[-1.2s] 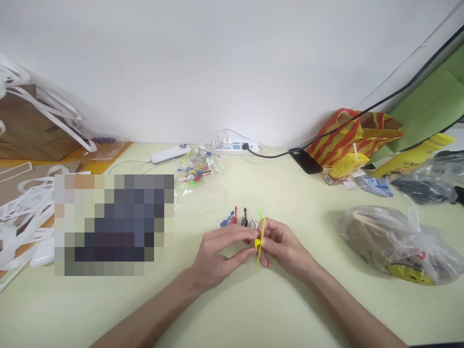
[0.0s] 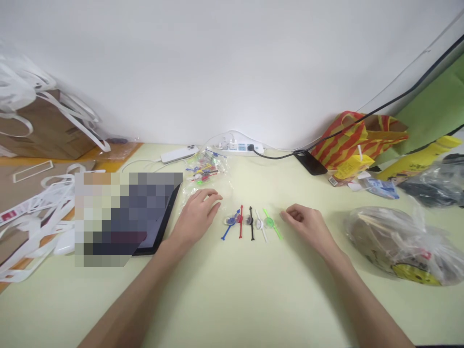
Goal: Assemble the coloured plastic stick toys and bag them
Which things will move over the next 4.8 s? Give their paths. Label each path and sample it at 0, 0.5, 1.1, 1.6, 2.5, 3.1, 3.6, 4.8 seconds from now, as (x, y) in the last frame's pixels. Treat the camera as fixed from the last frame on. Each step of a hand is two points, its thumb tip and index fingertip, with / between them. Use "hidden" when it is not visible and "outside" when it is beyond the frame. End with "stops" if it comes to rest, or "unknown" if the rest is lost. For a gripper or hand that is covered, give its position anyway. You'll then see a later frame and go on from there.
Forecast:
yellow plastic stick toy: (277, 224) (283, 220) (287, 216) (288, 203) (236, 197) (229, 198) (226, 198) hidden
small clear plastic bag: (217, 201) (217, 201) (215, 202) (211, 206) (205, 200) (213, 199) stops
left hand: (219, 204)/(224, 200) (213, 202)/(215, 191) (217, 210)/(218, 195) (215, 210)/(217, 197) (220, 207)/(225, 205) (219, 203)/(221, 199) (222, 203)/(221, 204) (224, 206)/(224, 213)
right hand: (282, 213)/(286, 221) (285, 222)/(288, 218) (289, 218)/(295, 224) (295, 206)/(294, 205) (241, 196)/(239, 201) (239, 197)/(237, 201) (240, 195)/(230, 197) (229, 200)/(232, 201)

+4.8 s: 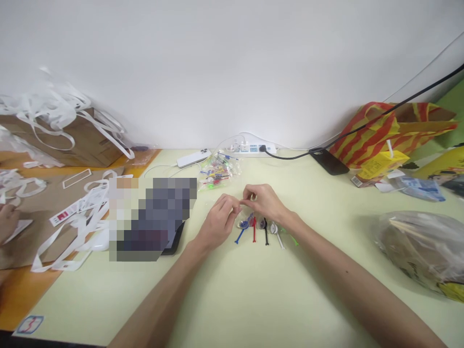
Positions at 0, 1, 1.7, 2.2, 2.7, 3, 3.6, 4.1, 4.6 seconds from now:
blue plastic stick toy: (244, 225) (244, 226) (246, 197) (236, 206) (234, 205) (234, 204) (233, 204) (235, 208) hidden
small clear plastic bag: (223, 206) (212, 208) (212, 209) (213, 210) (212, 211) (213, 211) stops
left hand: (237, 209)/(238, 216) (224, 206)/(227, 209) (224, 204)/(225, 207) (229, 207)/(229, 210) (229, 207)/(230, 210) (228, 207)/(229, 210) (228, 207)/(229, 210) (229, 207)/(229, 213) (237, 213)/(235, 219)
right hand: (242, 202)/(245, 203) (252, 225)/(248, 230) (255, 202)/(254, 198) (242, 206)/(242, 206) (251, 209)/(249, 212) (253, 209)/(250, 212) (252, 207)/(249, 210) (253, 201)/(248, 206) (243, 213)/(243, 218)

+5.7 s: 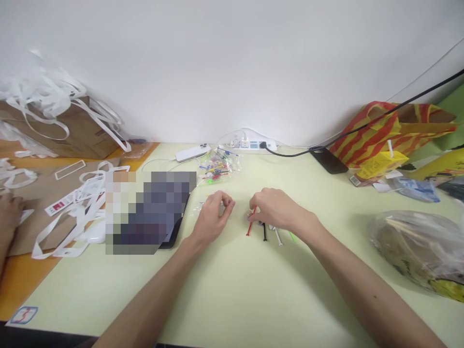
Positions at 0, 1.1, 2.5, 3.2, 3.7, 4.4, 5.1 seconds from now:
blue plastic stick toy: hidden hidden (204, 199) (204, 199) (209, 197) (215, 194) (217, 197)
red plastic stick toy: (252, 218) (241, 203) (240, 203) (235, 211) (237, 202) (234, 201) hidden
right hand: (252, 218)/(253, 214) (247, 204)/(238, 200) (259, 197)/(257, 202) (251, 205)/(250, 209) (257, 200)/(254, 205) (241, 205)/(243, 208) (242, 208)/(241, 214)

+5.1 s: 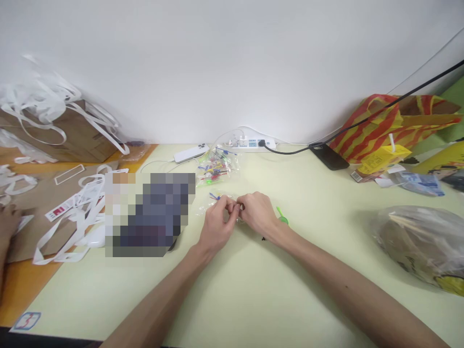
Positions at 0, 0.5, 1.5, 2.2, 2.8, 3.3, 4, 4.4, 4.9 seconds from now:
blue plastic stick toy: (216, 198) (212, 200) (206, 196) (205, 196) (209, 198) (211, 198) (211, 197) (211, 197) (216, 194)
black plastic stick toy: (263, 238) (263, 238) (257, 212) (261, 201) (245, 207) (238, 205) (237, 207) hidden hidden
left hand: (237, 207)/(230, 215) (234, 204)/(227, 212) (230, 199)/(222, 207) (228, 198)/(221, 206) (232, 202)/(227, 209) (233, 205)/(227, 213) stops
right hand: (243, 208)/(242, 214) (253, 201)/(256, 205) (254, 211)/(255, 206) (271, 206)/(269, 206) (258, 203)/(253, 209) (249, 204)/(249, 213) (241, 207)/(243, 212) (242, 207)/(243, 211) (241, 206)/(241, 201)

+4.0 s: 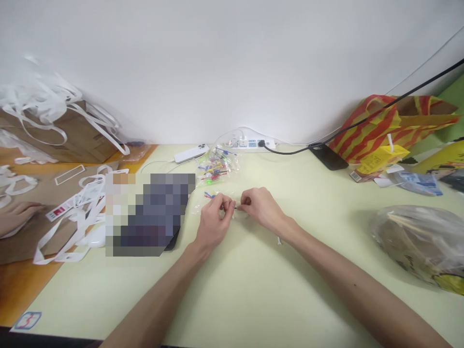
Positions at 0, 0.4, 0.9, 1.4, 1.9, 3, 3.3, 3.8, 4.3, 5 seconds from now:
blue plastic stick toy: (211, 197) (211, 197) (216, 194) (214, 196) (211, 199) (221, 206) (221, 209) (220, 207) (225, 208) (232, 212)
white plastic stick toy: (279, 241) (279, 241) (279, 241) (279, 241) (279, 241) (279, 241) (271, 224) (282, 208) (267, 222) (260, 232)
small clear plastic bag: (218, 205) (218, 205) (221, 202) (222, 203) (220, 205) (228, 212) (228, 213) (227, 213) (230, 215) (236, 218)
left hand: (233, 203)/(226, 212) (234, 204)/(226, 212) (236, 205)/(227, 213) (237, 205)/(227, 212) (237, 205)/(228, 211) (247, 213)/(236, 220) (249, 215)/(239, 222) (246, 214)/(237, 221) (250, 218)/(244, 226) (255, 227)/(250, 234)
right hand: (241, 207)/(243, 211) (242, 206)/(242, 211) (240, 205)/(241, 201) (242, 204)/(240, 202) (245, 201)/(244, 198) (283, 219)/(283, 225) (271, 227)/(272, 220) (283, 212)/(281, 208) (280, 222)/(270, 226) (272, 230)/(260, 238)

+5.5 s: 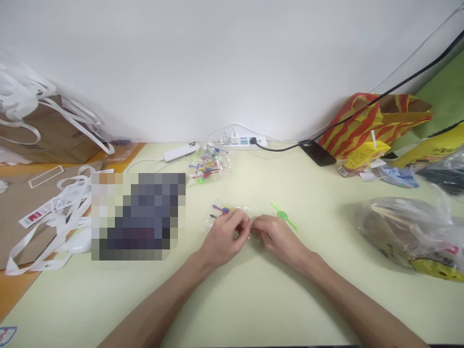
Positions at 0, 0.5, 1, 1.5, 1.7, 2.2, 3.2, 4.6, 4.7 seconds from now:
blue plastic stick toy: (225, 210) (224, 211) (226, 210) (227, 209) (228, 208) (217, 201) hidden hidden hidden
green plastic stick toy: (282, 216) (282, 216) (282, 216) (282, 216) (282, 216) (282, 216) (298, 199) (288, 222) (288, 221)
small clear plastic bag: (228, 216) (228, 217) (230, 215) (230, 215) (231, 214) (238, 219) (239, 216) (242, 213) (242, 213)
left hand: (247, 225)/(243, 233) (248, 226)/(243, 233) (248, 225)/(244, 233) (248, 225)/(243, 233) (248, 226)/(242, 234) (238, 212)/(235, 214) (243, 231)/(241, 197) (242, 231)/(238, 192) (242, 231)/(238, 192)
right hand: (263, 230)/(255, 242) (260, 226)/(255, 236) (256, 228)/(258, 242) (253, 234)/(254, 248) (250, 232)/(253, 246) (280, 211)/(278, 203) (289, 198)/(292, 198) (305, 216)/(304, 222) (306, 215)/(305, 221)

